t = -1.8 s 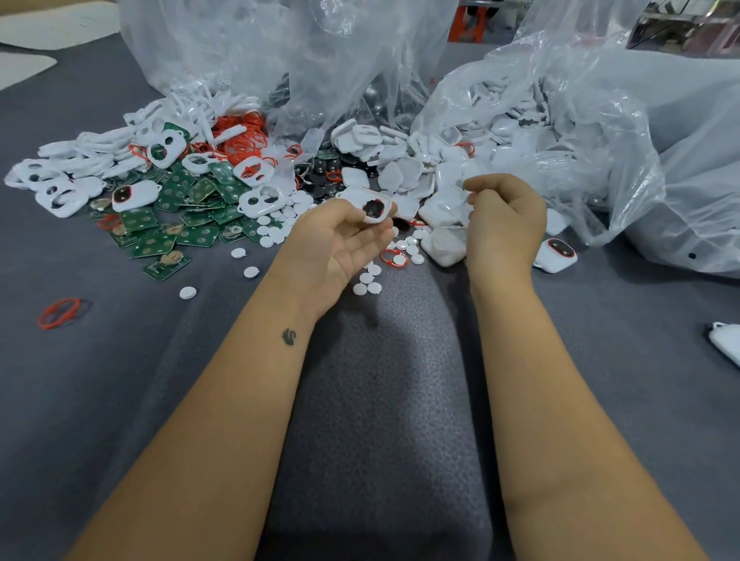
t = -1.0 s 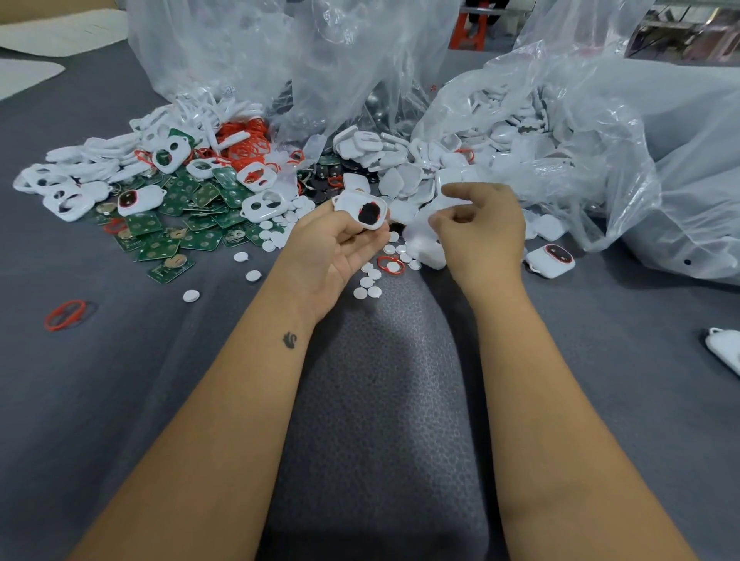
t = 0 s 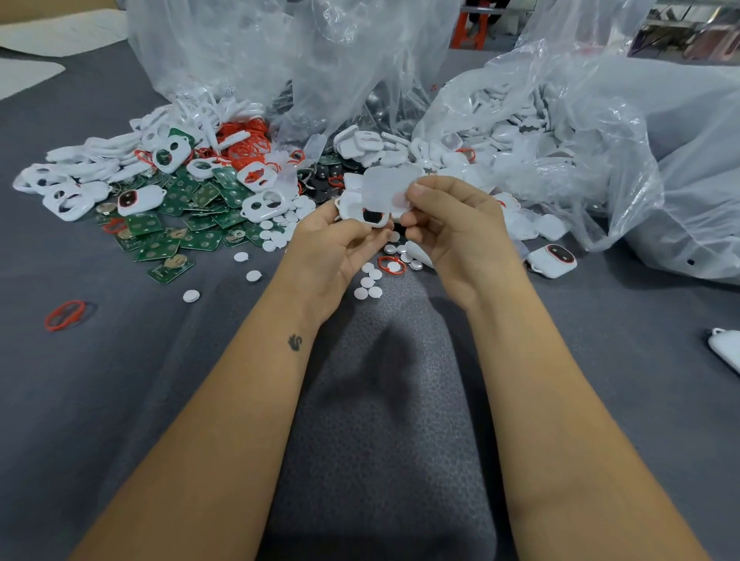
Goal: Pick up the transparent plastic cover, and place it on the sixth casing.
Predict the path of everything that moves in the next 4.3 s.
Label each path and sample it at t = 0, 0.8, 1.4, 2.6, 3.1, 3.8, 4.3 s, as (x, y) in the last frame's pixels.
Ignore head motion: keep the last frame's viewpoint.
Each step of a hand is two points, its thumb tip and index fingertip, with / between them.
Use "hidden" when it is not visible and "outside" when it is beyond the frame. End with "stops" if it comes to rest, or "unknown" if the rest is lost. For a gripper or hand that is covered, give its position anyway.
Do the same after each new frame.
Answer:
white casing with black insert: (362, 211) (372, 213) (374, 213) (375, 216) stops
transparent plastic cover: (391, 190) (376, 211) (408, 194) (396, 198) (396, 186) (381, 209) (381, 216)
left hand: (371, 231)/(379, 203) (383, 237)/(389, 201) (383, 236)/(388, 208) (383, 240)/(390, 205) stops
right hand: (406, 195)/(410, 191) (398, 213)/(398, 213) (433, 195)/(434, 192) (403, 193)/(409, 186) (408, 198)/(410, 192) (405, 202)/(406, 204) (400, 207)/(399, 210)

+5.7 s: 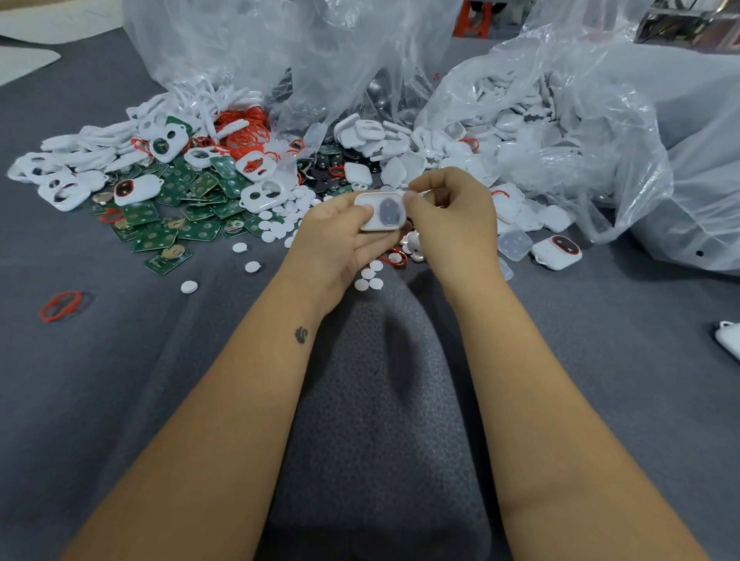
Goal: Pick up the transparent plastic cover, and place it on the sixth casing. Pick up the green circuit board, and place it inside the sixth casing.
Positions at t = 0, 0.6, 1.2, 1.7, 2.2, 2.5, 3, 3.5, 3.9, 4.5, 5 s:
white casing with black insert: (380, 211) (374, 211) (359, 207) (351, 204) (185, 183) (175, 184) (157, 186) (291, 171) (273, 171) (237, 178) (301, 183)
transparent plastic cover: (382, 211) (375, 211) (360, 207) (352, 204) (187, 183) (176, 183) (158, 184) (292, 171) (274, 171) (238, 178) (302, 183)
green circuit board: hidden hidden (459, 208) (422, 193) (418, 222) (418, 222) (418, 222) (418, 222) (418, 222) (418, 222) hidden
green circuit board: hidden hidden hidden hidden hidden hidden (261, 206) (352, 174) (394, 181) hidden hidden
green circuit board: hidden hidden hidden hidden hidden hidden hidden hidden (328, 224) (305, 233) (347, 198)
left hand: (369, 211)/(389, 197) (374, 212)/(389, 197) (357, 210)/(372, 194) (347, 207)/(363, 191) (187, 194)/(179, 170) unknown
right hand: (408, 197)/(407, 190) (438, 188)/(418, 196) (478, 205)/(458, 188) (434, 202)/(416, 184) (297, 219)/(268, 202) (178, 235)/(144, 203) (269, 204)/(265, 201) (372, 168)/(366, 180) (393, 195)/(402, 171) (292, 241)/(296, 213) (342, 226)/(338, 180)

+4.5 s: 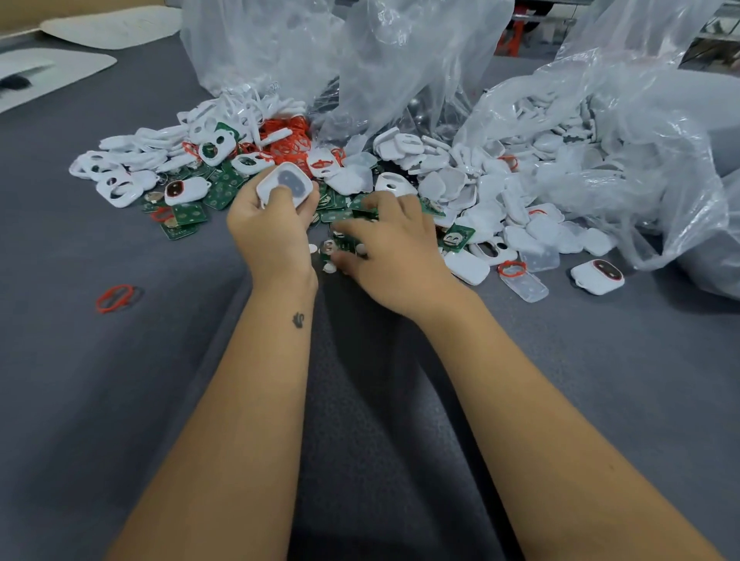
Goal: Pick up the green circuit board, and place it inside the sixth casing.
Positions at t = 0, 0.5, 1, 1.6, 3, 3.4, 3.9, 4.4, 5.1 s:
white casing with black insert: (284, 185) (346, 194) (394, 217) (406, 228) (412, 226) (412, 226) (414, 225) (409, 224) (415, 225)
transparent plastic cover: (286, 185) (347, 194) (395, 216) hidden hidden hidden hidden hidden hidden
green circuit board: (346, 242) (394, 211) (445, 209) (421, 223) (415, 225) (414, 223) (415, 223) (411, 223) (419, 224)
left hand: (284, 197)/(284, 171) (343, 200)/(354, 179) (383, 206)/(405, 203) (397, 214)/(425, 213) (418, 227)/(432, 210) (414, 228)/(430, 206) (418, 221)/(430, 214) (409, 221)/(421, 212) (417, 219)/(426, 215)
right hand: (332, 249)/(337, 222) (386, 238)/(387, 194) (452, 217)/(457, 188) (435, 217)/(440, 208) (430, 212)/(449, 200) (428, 216)/(422, 215) (433, 217)/(428, 217) (460, 191)/(421, 218) (602, 248)/(583, 222)

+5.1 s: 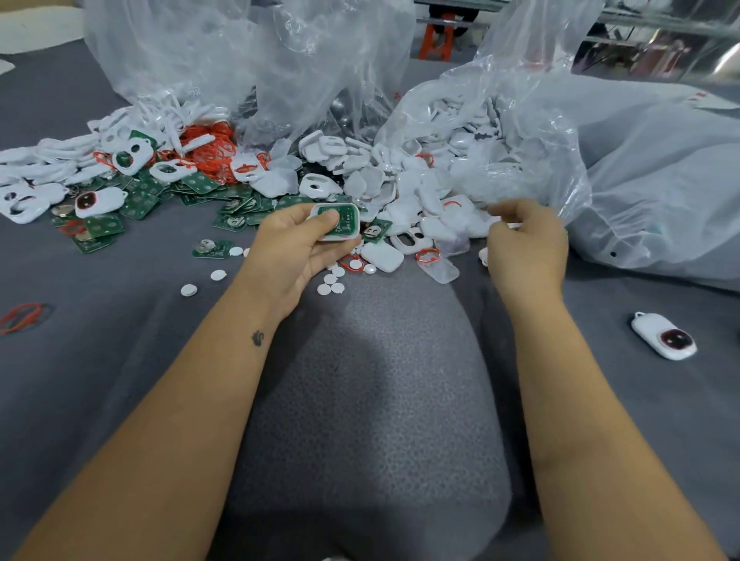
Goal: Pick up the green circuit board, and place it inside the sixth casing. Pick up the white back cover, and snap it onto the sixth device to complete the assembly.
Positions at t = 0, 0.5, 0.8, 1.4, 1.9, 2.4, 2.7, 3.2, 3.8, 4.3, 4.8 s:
white casing with black insert: (334, 221) (332, 222) (331, 219) (314, 216) (314, 213) (322, 217) (318, 215) (309, 216) (321, 220) (326, 224) (333, 227)
green circuit board: (336, 220) (334, 221) (333, 218) (313, 213) (318, 211) (325, 216) (320, 213) (322, 216) (325, 220) (321, 224) hidden
white back cover: hidden hidden (444, 204) (345, 205) (341, 203) (360, 194) (340, 214) (319, 224) (350, 207) (340, 221) (337, 226)
left hand: (335, 215)/(343, 211) (329, 216)/(339, 213) (329, 216)/(338, 213) (328, 207)/(334, 201) (319, 208)/(328, 197) (323, 213)/(330, 204) (334, 218)/(336, 213) (321, 226)/(332, 215) (319, 204)/(329, 207) (296, 192)/(334, 210) (301, 194)/(339, 216)
right hand: (499, 230)/(484, 209) (452, 213)/(446, 203) (450, 192)/(438, 192) (337, 231)/(336, 183) (343, 232)/(337, 187) (356, 209)/(358, 184) (334, 208)/(345, 196) (337, 241)/(307, 197) (340, 227)/(349, 195) (336, 240)/(346, 209) (332, 242)/(337, 207)

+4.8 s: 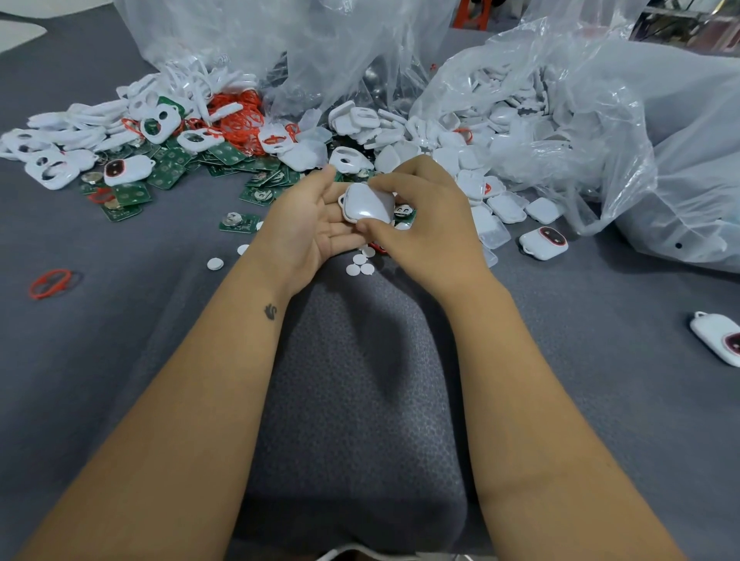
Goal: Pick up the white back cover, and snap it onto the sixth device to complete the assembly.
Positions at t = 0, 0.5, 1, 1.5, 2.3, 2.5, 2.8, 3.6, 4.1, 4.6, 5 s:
white casing with black insert: (364, 205) (365, 204) (362, 191) (372, 187) (376, 196) (377, 199) (371, 194) (376, 179) (378, 201) (379, 181) (383, 179)
white back cover: (369, 204) (368, 203) (364, 190) (373, 186) (377, 195) (378, 197) (372, 192) (376, 178) (378, 201) (379, 184) hidden
left hand: (332, 168)/(371, 192) (363, 197)/(379, 194) (359, 185)/(374, 172) (371, 191)/(374, 163) (379, 191)/(389, 171) (377, 195)/(387, 174) (365, 185)/(378, 186) (367, 183)/(366, 150) (369, 183)/(377, 175) (368, 192)/(376, 172) (367, 194)/(375, 175)
right hand: (363, 220)/(369, 183) (359, 221)/(366, 178) (383, 187)/(373, 187) (391, 185)/(382, 174) (396, 180)/(384, 170) (395, 179)/(383, 177) (386, 184)/(369, 190) (388, 191)/(384, 167) (391, 187)/(379, 174) (394, 177)/(381, 177) (388, 194)/(391, 151)

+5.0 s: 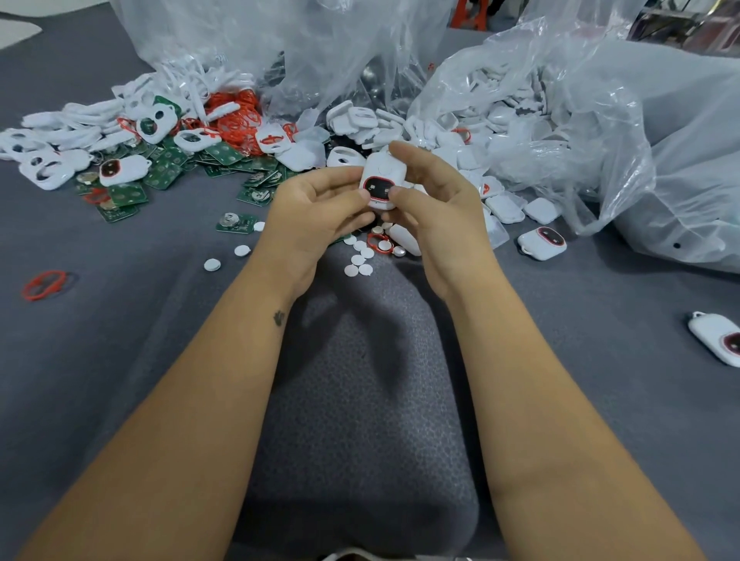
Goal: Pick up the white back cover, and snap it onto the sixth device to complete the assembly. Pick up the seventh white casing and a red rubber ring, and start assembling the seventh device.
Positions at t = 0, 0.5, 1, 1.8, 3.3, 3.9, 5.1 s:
white casing with black insert: (382, 179) (384, 189) (389, 197) (657, 325) hidden hidden hidden
white casing with empty openings: (197, 140) (197, 140) (197, 140) (197, 140) (203, 142) (177, 141) (319, 165)
left hand: (365, 194)/(373, 175) (370, 205)/(378, 181) (360, 207)/(382, 193) (585, 308)/(613, 311) (200, 157)/(211, 146) (174, 157)/(176, 144) (321, 138)/(327, 142)
right hand: (386, 195)/(389, 151) (388, 207)/(388, 158) (396, 210)/(394, 171) (627, 330)/(619, 307) (279, 213)/(264, 217) (262, 148)/(248, 123) (389, 157)/(362, 139)

